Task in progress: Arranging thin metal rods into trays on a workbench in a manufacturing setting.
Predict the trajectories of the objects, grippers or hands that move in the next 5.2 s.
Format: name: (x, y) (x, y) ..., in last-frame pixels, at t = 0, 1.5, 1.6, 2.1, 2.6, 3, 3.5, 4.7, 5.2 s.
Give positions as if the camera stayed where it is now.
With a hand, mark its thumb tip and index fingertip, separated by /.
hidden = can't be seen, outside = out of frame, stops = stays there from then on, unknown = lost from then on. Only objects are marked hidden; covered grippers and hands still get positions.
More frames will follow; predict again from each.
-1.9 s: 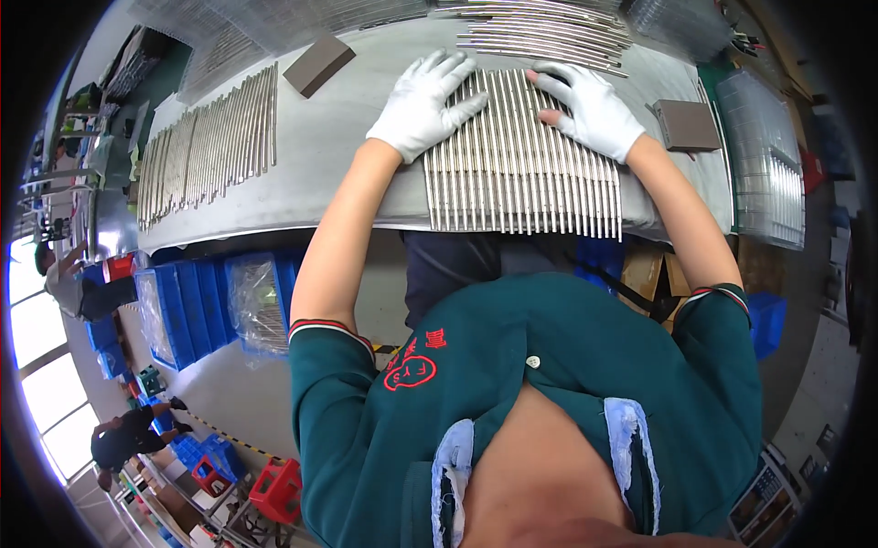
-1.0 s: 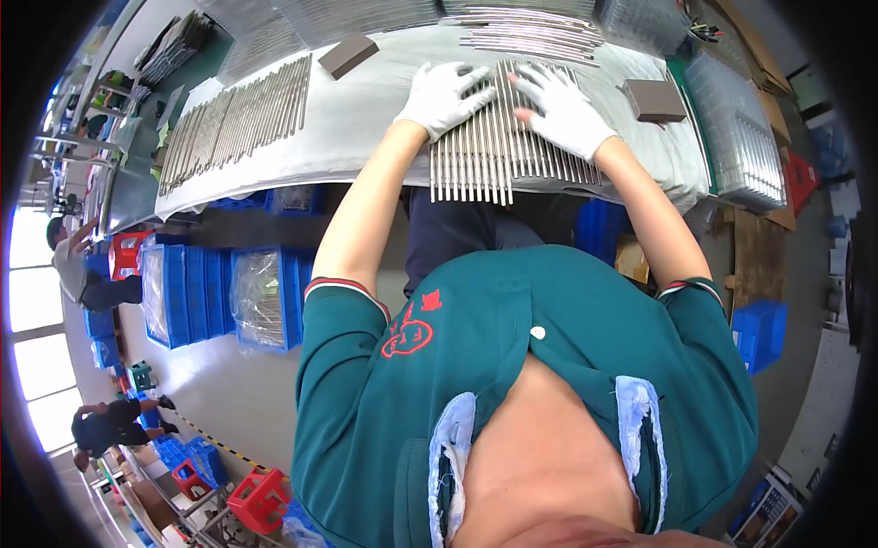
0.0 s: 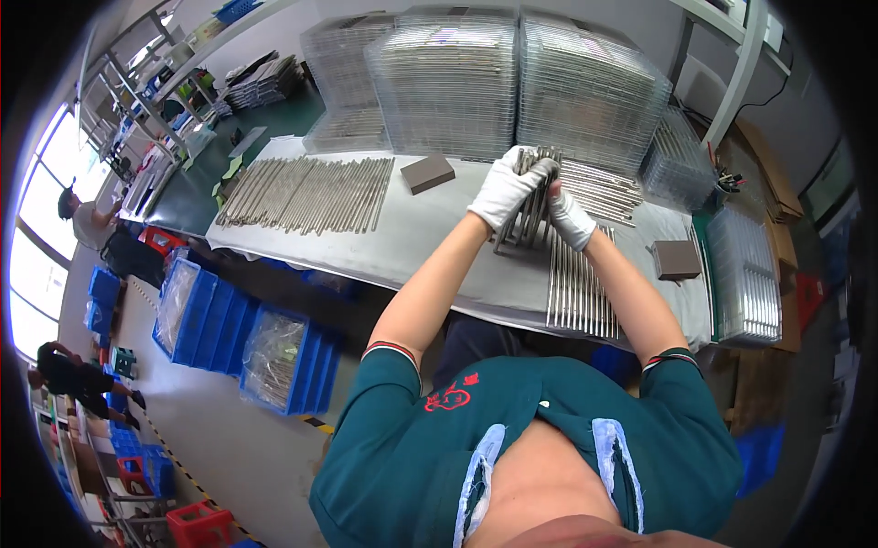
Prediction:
bundle of thin metal rods: (527, 199) (490, 212) (493, 211) (493, 210) (493, 209) (498, 209) (494, 211) (461, 218) (427, 291)
clear plastic grooved tray: (745, 277) (745, 277) (745, 277) (745, 276) (740, 272) (742, 270) (744, 271) (767, 197) (494, 221)
left hand: (552, 165)/(551, 160) (517, 204)/(507, 201) (518, 206)/(508, 202) (517, 204)/(508, 202) (518, 203)/(510, 199) (521, 204)/(512, 200) (518, 205)/(510, 200) (475, 201)/(473, 207) (417, 257)/(419, 259)
right hand: (549, 186)/(520, 193) (739, 323)/(749, 323) (744, 319)/(753, 318) (736, 330)/(741, 319) (737, 327)/(744, 326) (751, 311)/(753, 320) (769, 295)/(778, 294) (802, 256)/(800, 253) (560, 250)/(543, 239)

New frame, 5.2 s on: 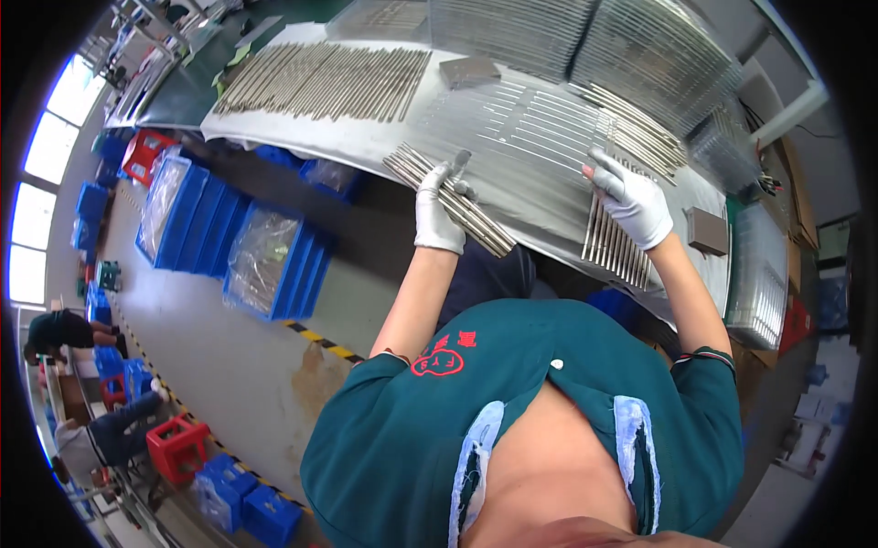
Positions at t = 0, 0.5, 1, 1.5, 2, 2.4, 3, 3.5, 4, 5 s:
bundle of thin metal rods: (450, 200) (441, 222) (428, 239) (368, 326) (380, 292) (380, 250) (446, 243) (452, 245) (440, 253) (443, 249)
clear plastic grooved tray: (538, 140) (487, 146) (483, 134) (484, 149) (486, 158) stops
left hand: (444, 162)/(446, 164) (437, 187)/(440, 186) (416, 206)/(425, 204) (352, 299)/(353, 298) (374, 269)/(375, 272) (358, 220)/(367, 223) (430, 215)/(454, 203) (440, 216)/(452, 211) (430, 227)/(436, 216) (434, 225)/(444, 215)
right hand: (601, 187)/(588, 170) (491, 138)/(488, 124) (472, 211)/(478, 197) (536, 130)/(544, 121) (517, 110)/(530, 108) (446, 237)/(446, 210) (496, 249)/(511, 239) (535, 186)/(550, 192) (523, 169)/(542, 163) (526, 151)/(529, 135)

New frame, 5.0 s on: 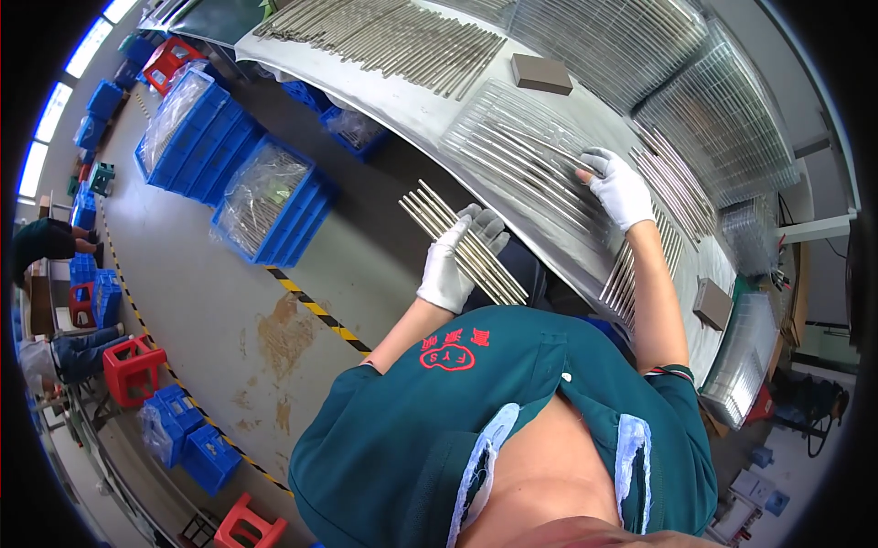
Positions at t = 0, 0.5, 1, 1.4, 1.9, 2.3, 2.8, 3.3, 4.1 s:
bundle of thin metal rods: (464, 244) (495, 211) (517, 208) (601, 126) (557, 113) (556, 107) (538, 122) (528, 146) (528, 146)
left hand: (463, 217)/(474, 208) (508, 196)/(522, 173) (529, 219)/(543, 200) (469, 216)/(487, 201) (432, 212)/(451, 204) (437, 211)/(456, 204) (459, 207)/(476, 202) (472, 203)/(495, 194) (448, 182)/(488, 174)
right hand: (576, 172)/(582, 156) (511, 275)/(494, 264) (523, 287)/(515, 279) (611, 179)/(611, 188) (582, 148)/(597, 152) (585, 136)/(594, 135) (581, 139)/(585, 130) (559, 174)/(560, 165) (552, 171)/(563, 167)

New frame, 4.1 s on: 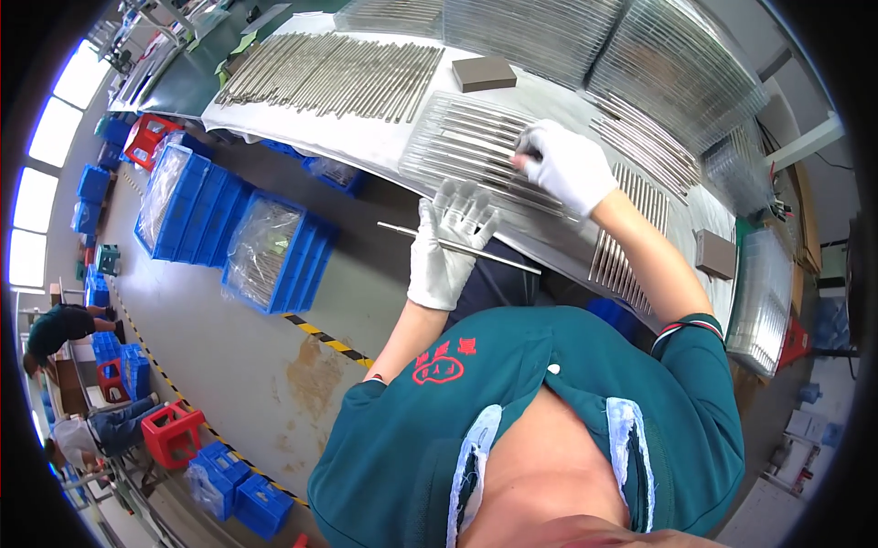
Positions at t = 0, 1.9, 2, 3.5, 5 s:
clear plastic grooved tray: (763, 299) (768, 307) (773, 310) (512, 158) (506, 160)
left hand: (419, 199)/(456, 182) (720, 339)/(735, 338) (729, 337)/(742, 337) (422, 237)/(437, 237) (460, 179)/(419, 139)
right hand: (517, 163)/(528, 156) (747, 345)/(751, 339) (746, 345)/(750, 341) (613, 123)/(617, 135) (553, 174)/(559, 162)

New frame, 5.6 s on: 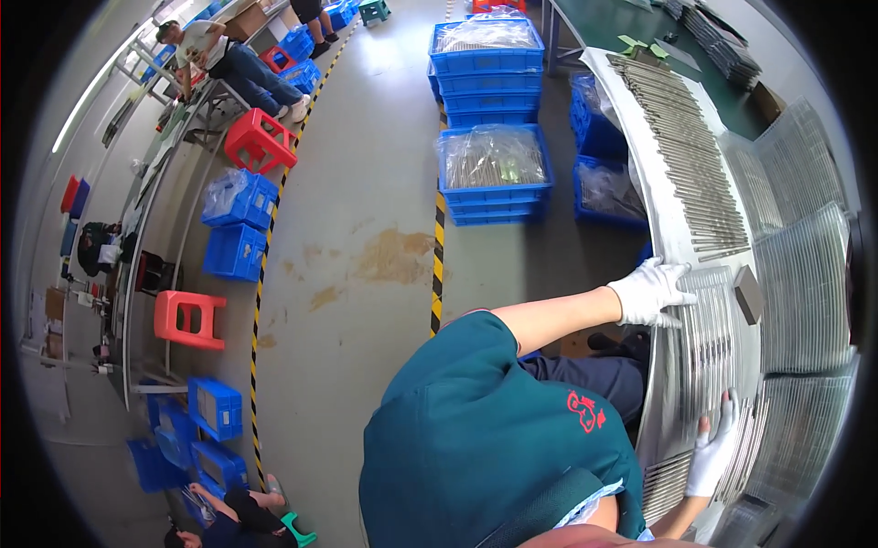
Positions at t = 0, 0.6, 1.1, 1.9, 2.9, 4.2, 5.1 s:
bundle of thin metal rods: (668, 486) (668, 486) (656, 464) (654, 475) (734, 466) (720, 466) (719, 497)
clear plastic grooved tray: (697, 356) (693, 333) stops
left hand: (675, 331)/(693, 298) (662, 460)/(701, 444) (709, 446)/(715, 437) (686, 457)/(705, 457) (752, 501)/(759, 486) (708, 494)/(722, 481) (712, 471)/(753, 454)
right hand: (706, 417)/(728, 394) (671, 507)/(699, 499) (707, 452)/(718, 447) (669, 496)/(699, 482) (747, 479)/(752, 461) (697, 521)/(705, 489) (732, 485)/(744, 471)

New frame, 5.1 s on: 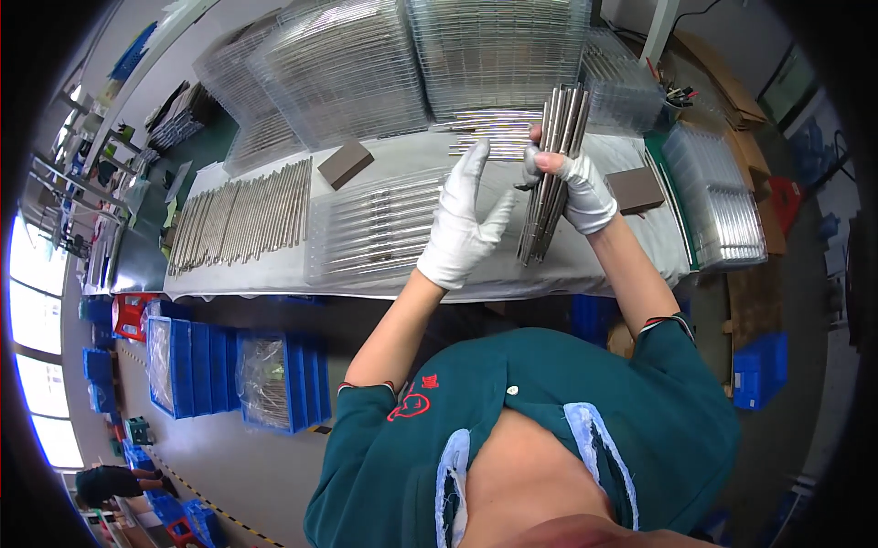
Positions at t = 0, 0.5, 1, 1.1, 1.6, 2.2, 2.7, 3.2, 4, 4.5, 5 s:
bundle of thin metal rods: (553, 174) (534, 183) (530, 189) (526, 187) (530, 187) (577, 250) (564, 206) (479, 240) (424, 325) stops
left hand: (515, 199)/(492, 143) (566, 183)/(548, 161) (565, 194)/(548, 172) (563, 191)/(547, 171) (560, 214)/(546, 188) (555, 243)/(556, 191) (588, 222)/(572, 183) (481, 198)/(491, 206) (396, 298)/(406, 299) stops
right hand: (536, 162)/(524, 141) (501, 250)/(493, 210) (534, 242)/(530, 207) (581, 216)/(565, 183) (619, 217)/(552, 253) (581, 285)/(560, 278) (527, 248)/(520, 212) (494, 289)/(500, 291) (413, 222)/(431, 204) (406, 224)/(425, 202) (408, 215)/(423, 197)

